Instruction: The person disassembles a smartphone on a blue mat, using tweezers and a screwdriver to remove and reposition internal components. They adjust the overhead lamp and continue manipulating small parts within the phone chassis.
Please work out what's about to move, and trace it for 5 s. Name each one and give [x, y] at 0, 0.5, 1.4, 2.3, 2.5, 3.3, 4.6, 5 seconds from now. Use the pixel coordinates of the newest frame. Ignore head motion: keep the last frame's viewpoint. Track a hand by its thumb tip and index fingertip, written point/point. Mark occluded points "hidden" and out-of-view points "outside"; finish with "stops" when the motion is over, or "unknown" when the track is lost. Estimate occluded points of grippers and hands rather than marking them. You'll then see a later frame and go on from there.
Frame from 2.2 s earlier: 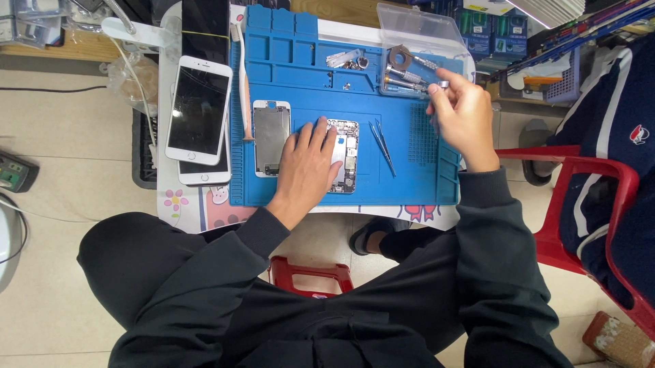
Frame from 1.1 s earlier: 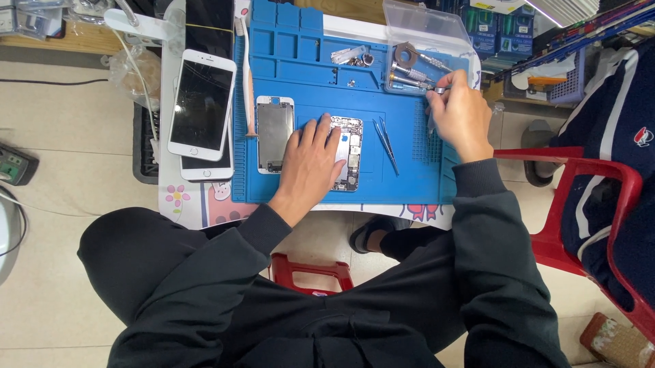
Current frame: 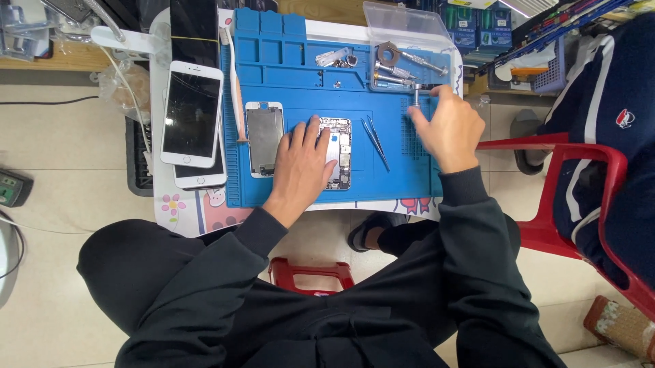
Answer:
metal tweezers: [376, 141] [374, 138] [393, 143] [375, 167] [375, 166] [375, 166] [377, 146] [374, 146]
left hand: [335, 162]/[327, 133] [334, 162]/[327, 133] [335, 162]/[327, 133] [335, 162]/[327, 134] [335, 163]/[327, 133] [335, 163]/[327, 133] [336, 156]/[330, 146] [335, 151]/[333, 151]
right hand: [416, 109]/[435, 94] [377, 144]/[384, 146] [386, 145]/[385, 134] [361, 175]/[356, 171] [361, 174]/[356, 171] [361, 174]/[356, 171] [356, 149]/[352, 147] [354, 149]/[351, 147]

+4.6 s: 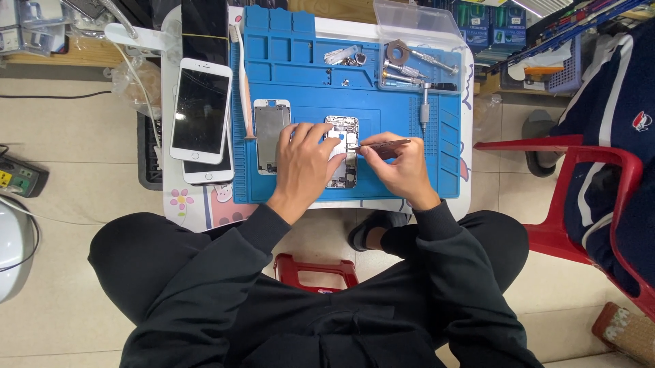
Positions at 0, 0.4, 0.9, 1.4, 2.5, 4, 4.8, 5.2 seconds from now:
metal tweezers: [384, 144] [381, 145] [392, 139] [396, 139] [387, 160] [390, 150] [375, 127] [364, 127]
left hand: [342, 154]/[338, 144] [342, 149]/[340, 148] [345, 142]/[345, 141] [346, 141]/[348, 138] [348, 140]/[352, 135] [349, 138]/[353, 134] [345, 165]/[335, 133] [345, 165]/[334, 133]
right hand: [363, 147]/[359, 145] [361, 147]/[358, 145] [368, 142]/[365, 138] [372, 138]/[370, 135] [366, 147]/[358, 152] [367, 143]/[364, 144] [354, 123]/[352, 121] [348, 126]/[345, 123]

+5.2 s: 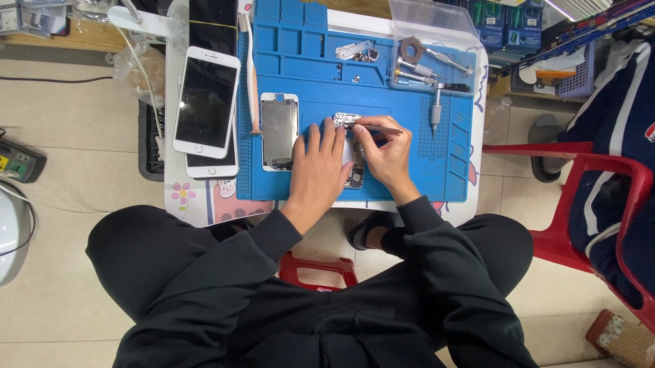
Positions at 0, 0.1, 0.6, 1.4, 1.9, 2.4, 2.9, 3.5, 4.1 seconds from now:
metal tweezers: [374, 127] [374, 127] [373, 129] [373, 129] [380, 127] [376, 137] stops

